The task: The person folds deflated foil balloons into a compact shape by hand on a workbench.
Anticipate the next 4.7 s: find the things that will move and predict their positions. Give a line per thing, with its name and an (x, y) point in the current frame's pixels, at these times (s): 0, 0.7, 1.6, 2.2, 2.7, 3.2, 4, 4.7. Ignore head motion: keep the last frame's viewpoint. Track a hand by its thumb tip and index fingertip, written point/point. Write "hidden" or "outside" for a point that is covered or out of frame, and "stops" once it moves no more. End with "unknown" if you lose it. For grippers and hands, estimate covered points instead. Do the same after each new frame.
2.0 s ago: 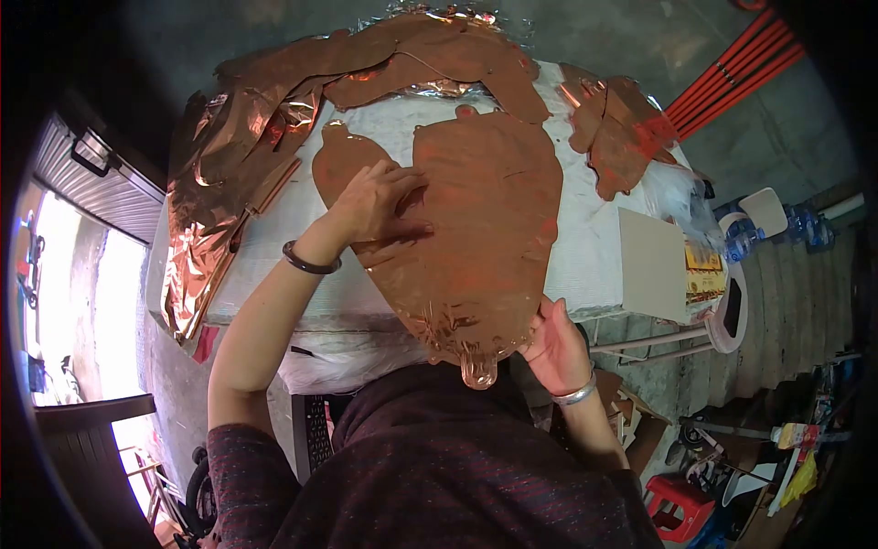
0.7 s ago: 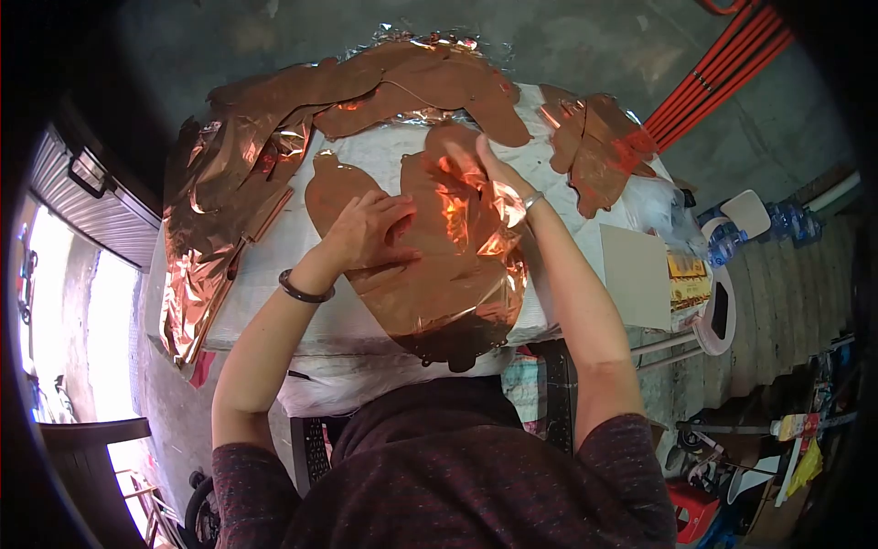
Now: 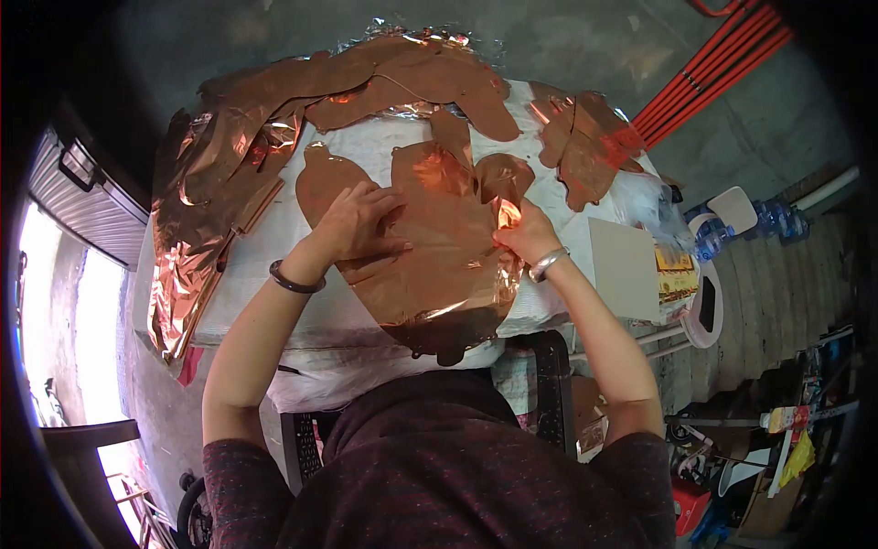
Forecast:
right hand: (491, 234)/(503, 217) (479, 239)/(502, 201) (512, 210)/(512, 192) (440, 195)/(456, 170) (491, 327)/(493, 297) (509, 226)/(500, 217) (462, 188)/(464, 157) (476, 270)/(476, 221)

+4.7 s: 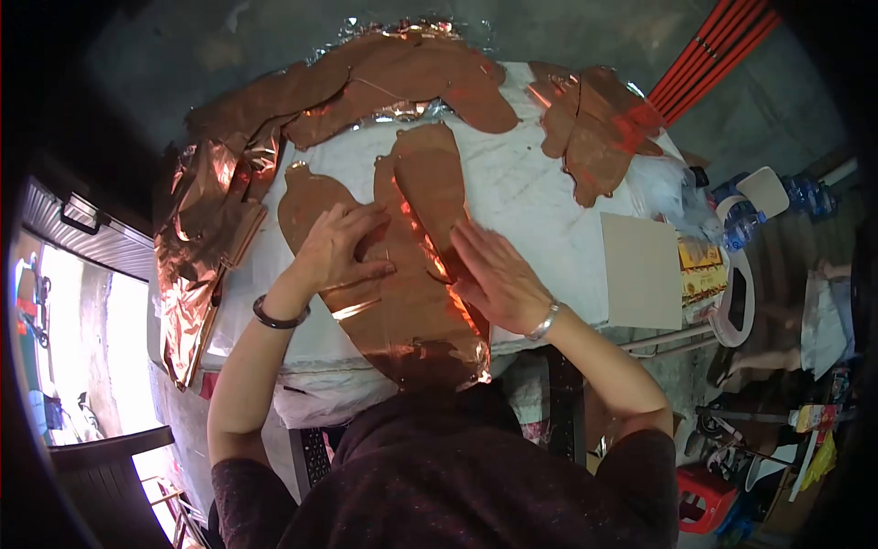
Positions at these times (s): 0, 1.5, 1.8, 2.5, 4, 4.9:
copper foil balloon: (412, 261) (411, 246) (421, 243) (418, 240) (429, 245) (425, 249)
left hand: (383, 268)/(385, 214) (367, 231)/(365, 204) (390, 240)/(395, 218) (381, 244)/(408, 192) (388, 301)/(385, 308) (365, 308)/(359, 297)
right hand: (463, 290)/(460, 236) (428, 231)/(441, 181) (431, 233)/(440, 184) (426, 232)/(440, 187) (398, 173)/(384, 149) unknown

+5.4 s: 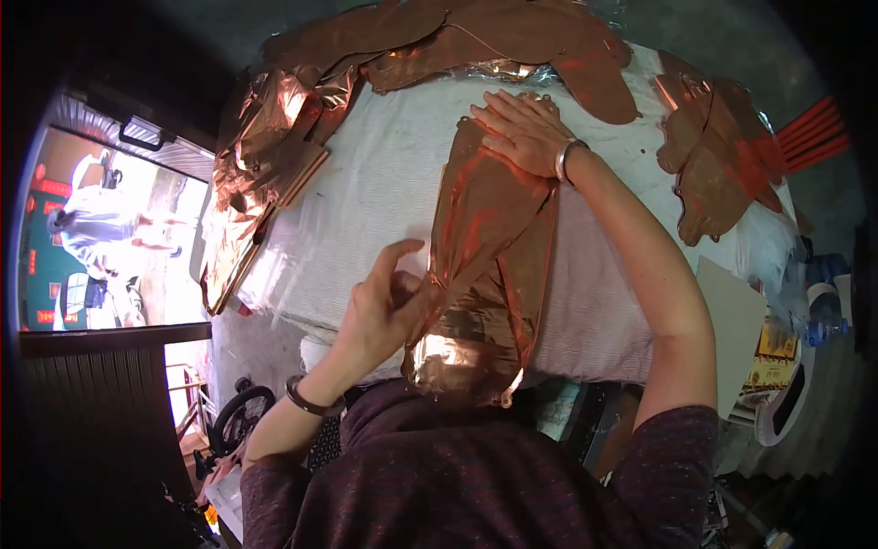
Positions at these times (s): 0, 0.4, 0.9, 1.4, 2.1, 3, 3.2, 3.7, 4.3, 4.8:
copper foil balloon: (491, 240) (488, 245) (489, 241) (493, 240) (489, 251) (492, 257) (492, 261) (492, 258) stops
left hand: (431, 289)/(417, 248) (409, 316)/(409, 293) (416, 277)/(423, 270) (438, 211)/(446, 182) (433, 240)/(440, 190) (453, 243)/(453, 178) (453, 245)/(454, 180) (456, 248)/(453, 179) (460, 251)/(450, 177) (455, 274)/(458, 197)

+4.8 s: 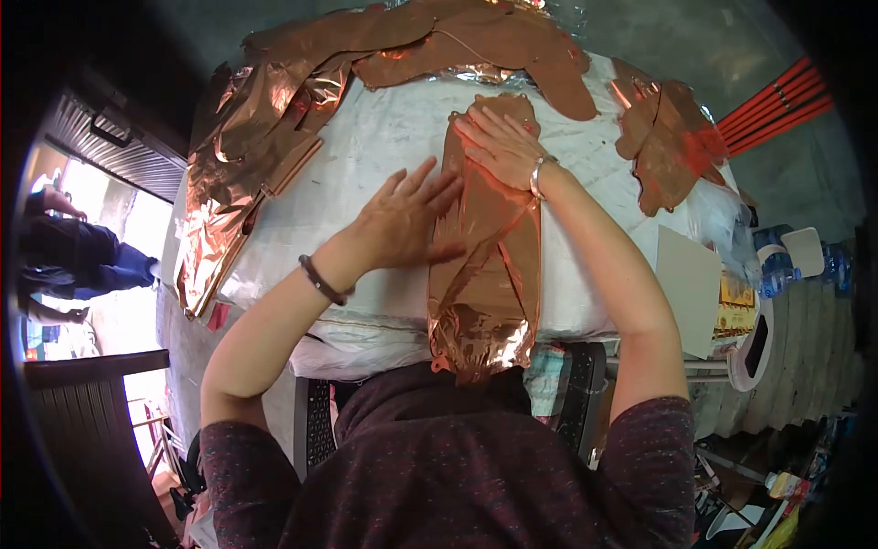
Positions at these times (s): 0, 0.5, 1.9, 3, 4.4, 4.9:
left hand: (459, 249)/(458, 180) (408, 332)/(438, 302) (470, 206)/(469, 167) (493, 211)/(515, 170) stops
right hand: (467, 149)/(459, 120) (466, 149)/(458, 120) (536, 193)/(523, 164) (481, 356)/(503, 297) (533, 228)/(538, 195) (534, 356)/(515, 293)

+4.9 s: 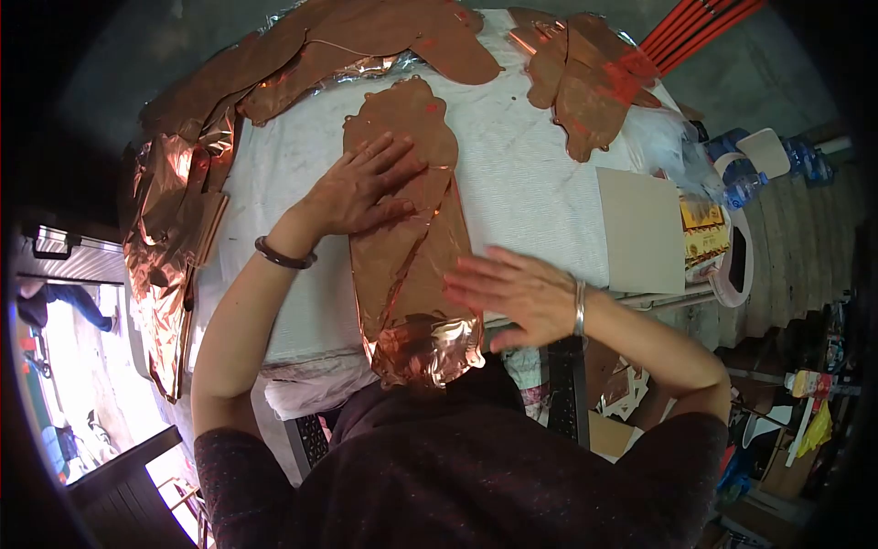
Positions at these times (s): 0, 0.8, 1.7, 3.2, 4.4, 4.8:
left hand: (407, 206)/(418, 161) (405, 209)/(418, 161) (375, 393)/(386, 351) (380, 338)/(395, 303) (357, 277)/(379, 253) (355, 274)/(375, 252)
right hand: (489, 348)/(449, 291) (393, 133)/(376, 115) unknown

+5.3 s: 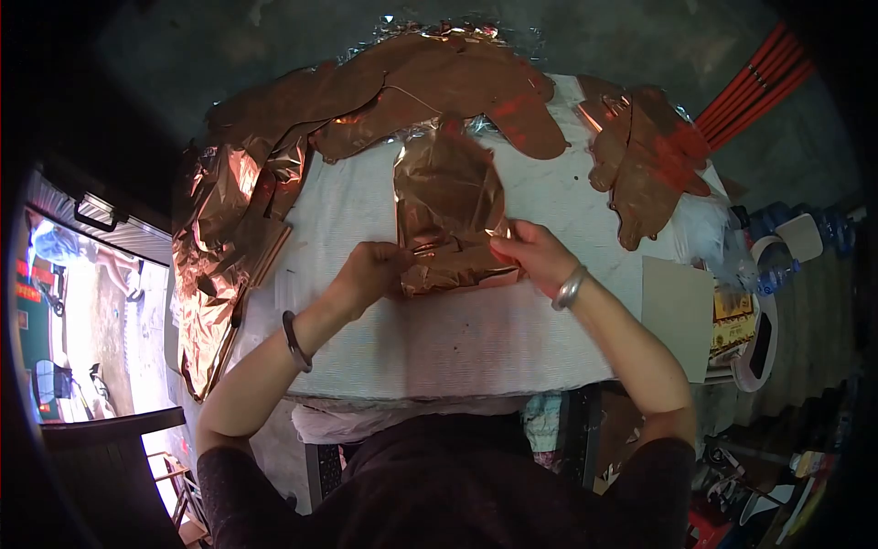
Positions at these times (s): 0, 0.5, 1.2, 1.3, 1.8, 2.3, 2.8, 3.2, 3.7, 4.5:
copper foil balloon: (450, 213) (449, 224) (454, 227) (454, 227) (453, 229) (457, 232) (460, 233) (460, 235) (459, 242) (467, 244)
left hand: (409, 255)/(418, 268) (412, 250)/(417, 265) (414, 251)/(416, 268) (414, 252)/(415, 270) (416, 253)/(413, 273) (421, 257)/(414, 270) (426, 254)/(427, 257) (425, 251)/(431, 255) (421, 255)/(432, 249) (421, 255)/(432, 246)
right hand: (491, 240)/(490, 239) (494, 284)/(503, 231) (500, 239)/(515, 198) (504, 244)/(521, 201) (480, 284)/(490, 231) (474, 290)/(493, 234) (470, 295)/(486, 234) unknown

